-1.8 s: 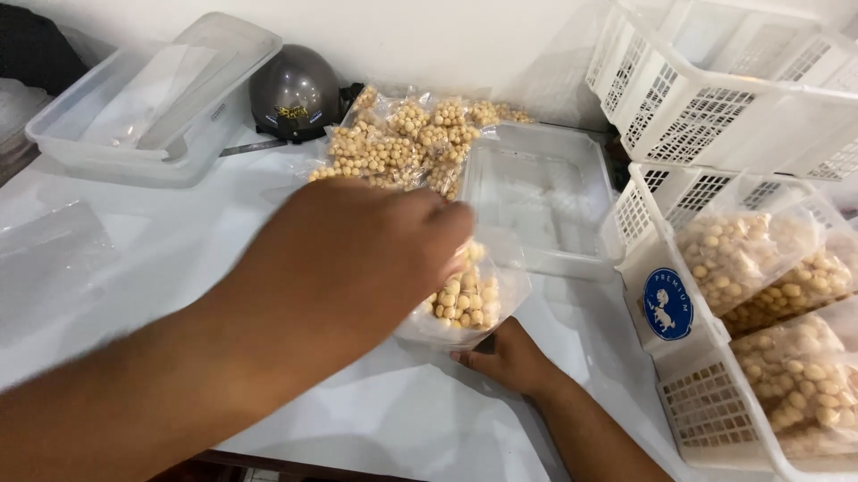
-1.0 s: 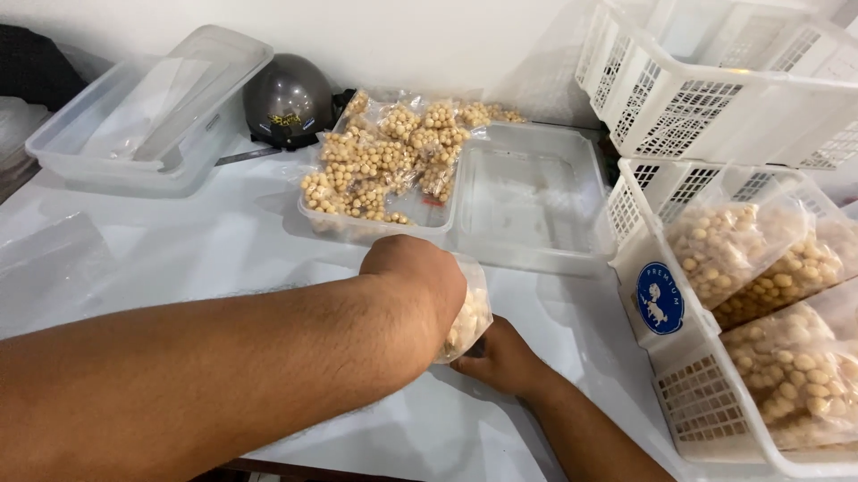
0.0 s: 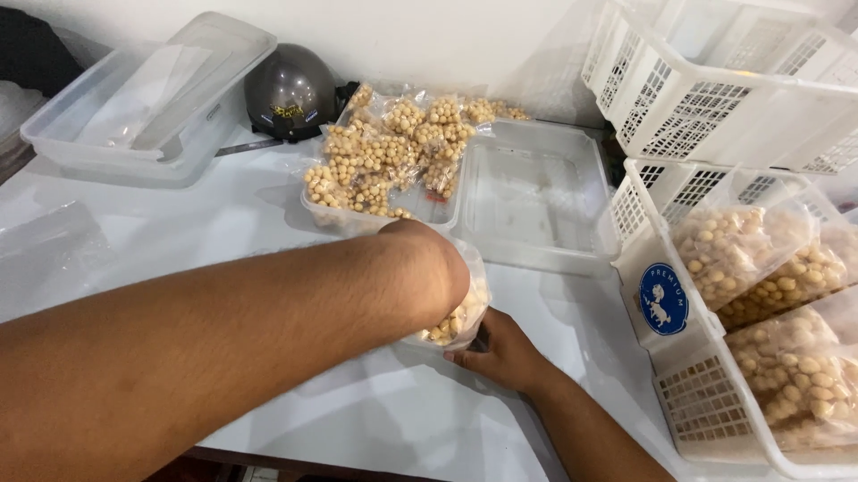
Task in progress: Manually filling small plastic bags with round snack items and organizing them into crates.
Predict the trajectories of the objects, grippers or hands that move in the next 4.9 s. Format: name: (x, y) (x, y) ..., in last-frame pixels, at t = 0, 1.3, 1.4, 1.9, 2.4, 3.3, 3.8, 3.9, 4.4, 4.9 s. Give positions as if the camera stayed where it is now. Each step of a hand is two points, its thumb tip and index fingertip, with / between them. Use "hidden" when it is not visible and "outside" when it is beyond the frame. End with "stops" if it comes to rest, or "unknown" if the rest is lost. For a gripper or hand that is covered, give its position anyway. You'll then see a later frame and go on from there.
large clear bag of round snacks: (459, 311) (452, 307) (452, 297) (474, 279) (460, 281) (462, 277) (463, 285) (463, 285) (460, 282) (457, 279)
left hand: (410, 303)/(422, 296) (466, 288)/(473, 236) (440, 299)/(398, 172) (465, 264)/(464, 256) (466, 287)/(446, 243) (459, 275)/(451, 263) (455, 274)/(448, 274) (455, 272)/(448, 276) (452, 276)/(446, 271) (457, 273)/(448, 248)
right hand: (446, 358)/(446, 316) (512, 252)/(500, 255) (511, 250)/(497, 256) (504, 299)/(492, 198) (475, 259)/(466, 251) (460, 284)/(453, 246) (466, 270)/(452, 260) (473, 266)/(453, 268) (469, 253)/(451, 253) (459, 283)/(458, 237)

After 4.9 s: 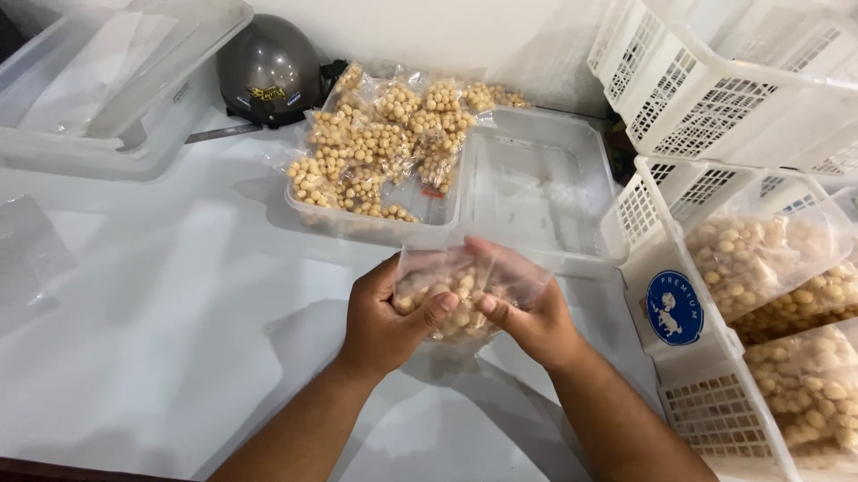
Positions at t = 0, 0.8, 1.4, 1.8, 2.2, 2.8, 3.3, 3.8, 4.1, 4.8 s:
large clear bag of round snacks: (459, 295) (460, 300) (455, 304) (456, 293) (476, 263) (448, 261) (509, 214) (521, 212) (524, 213) (476, 256)
left hand: (460, 290)/(449, 260) (449, 292)/(442, 274) (437, 289)/(426, 303) (439, 317)/(428, 245) (384, 300)/(408, 220) (365, 247)/(420, 230) (484, 338)/(489, 298) (476, 324)/(477, 328) (453, 292)/(470, 299) (421, 268)/(450, 241)
right hand: (461, 300)/(459, 246) (459, 295)/(453, 271) (465, 279)/(454, 298) (460, 375)/(464, 232) (470, 307)/(485, 252) (419, 312)/(448, 257) (527, 231)/(538, 198) (533, 232)/(549, 195) (542, 233)/(556, 186) (549, 227)/(520, 220)

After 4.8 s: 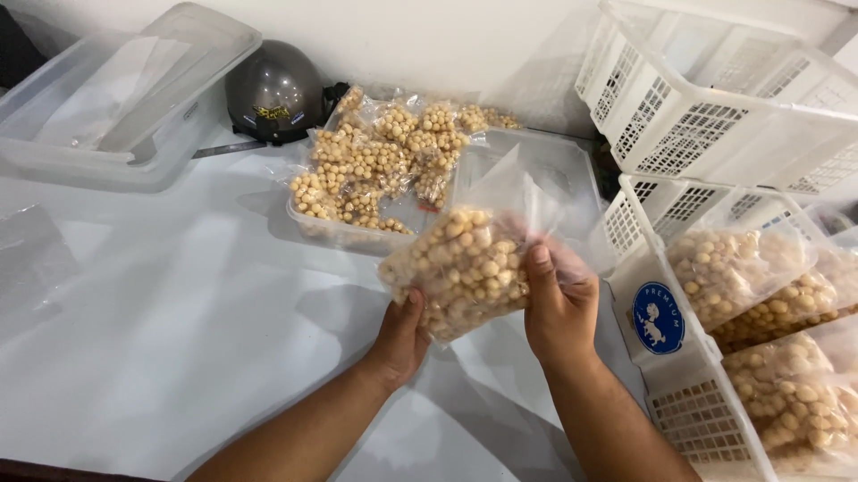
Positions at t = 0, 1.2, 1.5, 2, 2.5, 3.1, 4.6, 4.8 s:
large clear bag of round snacks: (466, 268) (227, 176) (239, 179) (232, 176) (242, 176) (250, 179) (386, 225) (386, 227)
small packet of round snacks: hidden hidden hidden (360, 179) (400, 300) stops
small packet of round snacks: hidden hidden hidden (371, 155) (400, 240) (349, 277) stops
small packet of round snacks: hidden hidden hidden hidden hidden hidden (481, 220) (458, 237)
left hand: (414, 280)/(443, 255) (148, 228)/(204, 194) (150, 224)/(211, 192) (158, 223)/(215, 193) (165, 222)/(219, 194) (168, 221)/(224, 194) (301, 217)/(356, 202) (306, 223)/(359, 202)
right hand: (533, 239)/(507, 233) (303, 208)/(331, 176) (300, 207)/(315, 185) (369, 170)/(381, 145) (412, 257)/(406, 225) (402, 210)/(395, 196) (484, 228)/(498, 206) (494, 238)/(465, 226)

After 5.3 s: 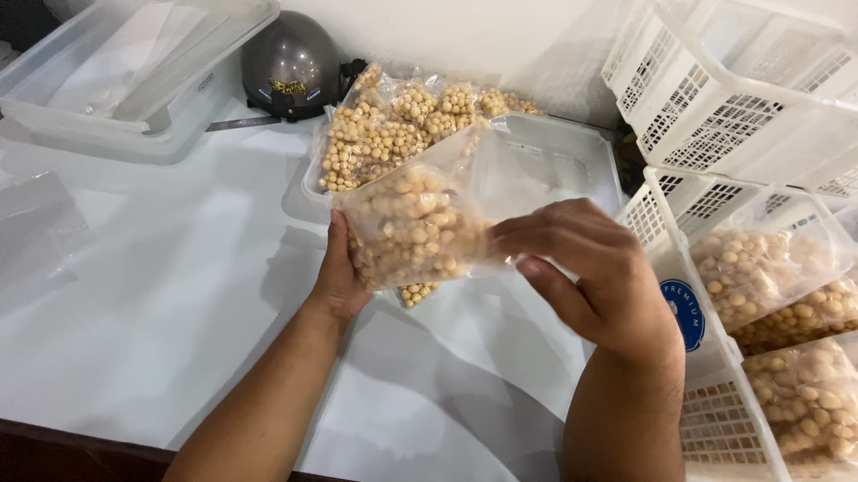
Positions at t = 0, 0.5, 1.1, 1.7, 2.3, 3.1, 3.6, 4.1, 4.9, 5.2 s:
large clear bag of round snacks: (413, 225) (418, 237) (411, 220) (417, 219) (481, 210) (466, 226) (439, 216) (357, 168) (459, 255) (457, 252)
small packet of round snacks: (417, 293) (417, 293) (417, 293) (417, 293) hidden hidden hidden (395, 283) (531, 221) (512, 236)
small packet of round snacks: (476, 241) (467, 259) (471, 241) (465, 241) hidden hidden hidden hidden hidden hidden
left hand: (334, 210)/(381, 198) (342, 212)/(390, 202) (334, 207)/(383, 194) (337, 209)/(389, 198) (412, 256)/(436, 224) (400, 253)/(429, 236) (363, 233)/(405, 217) (284, 203)/(326, 185) (374, 239)/(412, 233) (376, 238)/(410, 237)
right hand: (519, 259)/(497, 249) (486, 280)/(482, 271) (481, 263)/(498, 233) (495, 259)/(485, 253) (618, 162)/(605, 159) (560, 228)/(556, 230) (580, 239)/(576, 172) (405, 319)/(396, 270) (564, 232)/(560, 207) (571, 260)/(525, 243)

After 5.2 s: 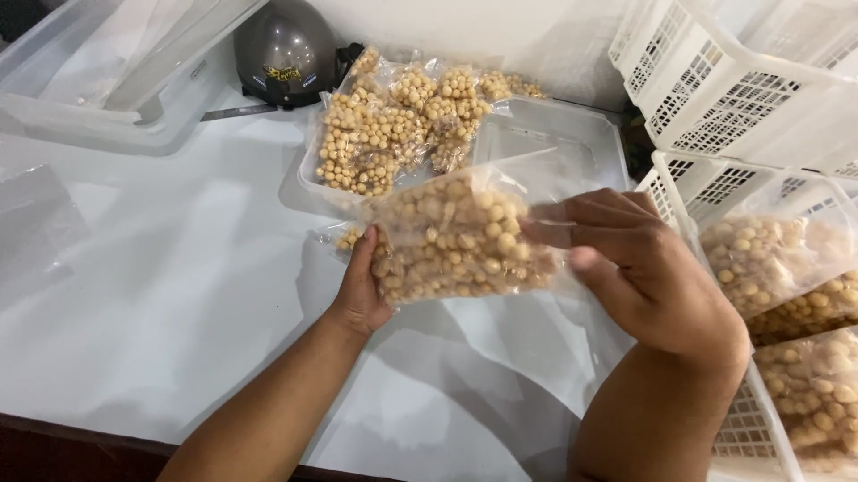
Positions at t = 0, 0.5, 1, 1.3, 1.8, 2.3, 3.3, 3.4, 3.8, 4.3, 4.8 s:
large clear bag of round snacks: (456, 241) (503, 246) (471, 317) (535, 358) (664, 384) (702, 429) (699, 428) (700, 431) (688, 390) (685, 393) (679, 396)
left hand: (374, 227)/(409, 226) (418, 250)/(427, 221) (454, 316)/(466, 249) (523, 314)/(522, 318) (677, 419)/(676, 295) (694, 404)/(680, 390) (685, 412)/(681, 384) (683, 411)/(681, 382) (670, 358)/(667, 345) (663, 371)/(656, 362) (661, 372)/(651, 358)
right hand: (572, 250)/(524, 232) (586, 221)/(566, 225) (511, 357)/(477, 352) (605, 355)/(579, 352) (742, 380)/(691, 366) outside outside outside outside outside outside

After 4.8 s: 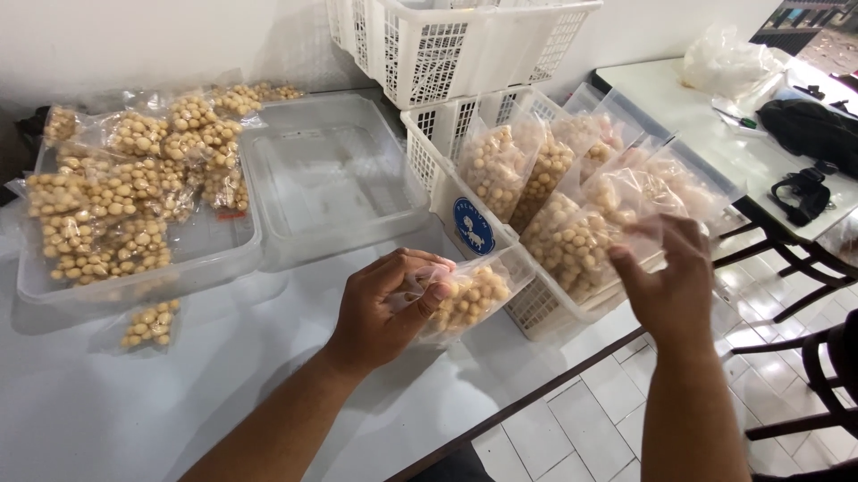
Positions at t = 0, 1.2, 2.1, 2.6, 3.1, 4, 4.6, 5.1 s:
large clear bag of round snacks: (466, 297) (468, 298) (462, 289) (457, 289) (454, 289) (470, 285) (464, 282) (468, 277)
large clear bag of round snacks: (496, 165) (496, 165) (496, 165) (496, 165) (492, 174) (557, 84) (552, 103) (539, 126)
left hand: (444, 287)/(441, 280) (447, 290)/(445, 279) (438, 278)/(436, 276) (433, 274)/(433, 274) (431, 276)/(429, 272) (445, 282)/(441, 279) (445, 283)/(439, 285) (448, 277)/(444, 277)
right hand: (612, 247)/(628, 234) (579, 251)/(596, 237) (584, 110)/(589, 112) (528, 116)/(554, 83) (457, 127)/(525, 153) (633, 60)/(627, 36) (619, 75)/(603, 78) (584, 83)/(601, 75)

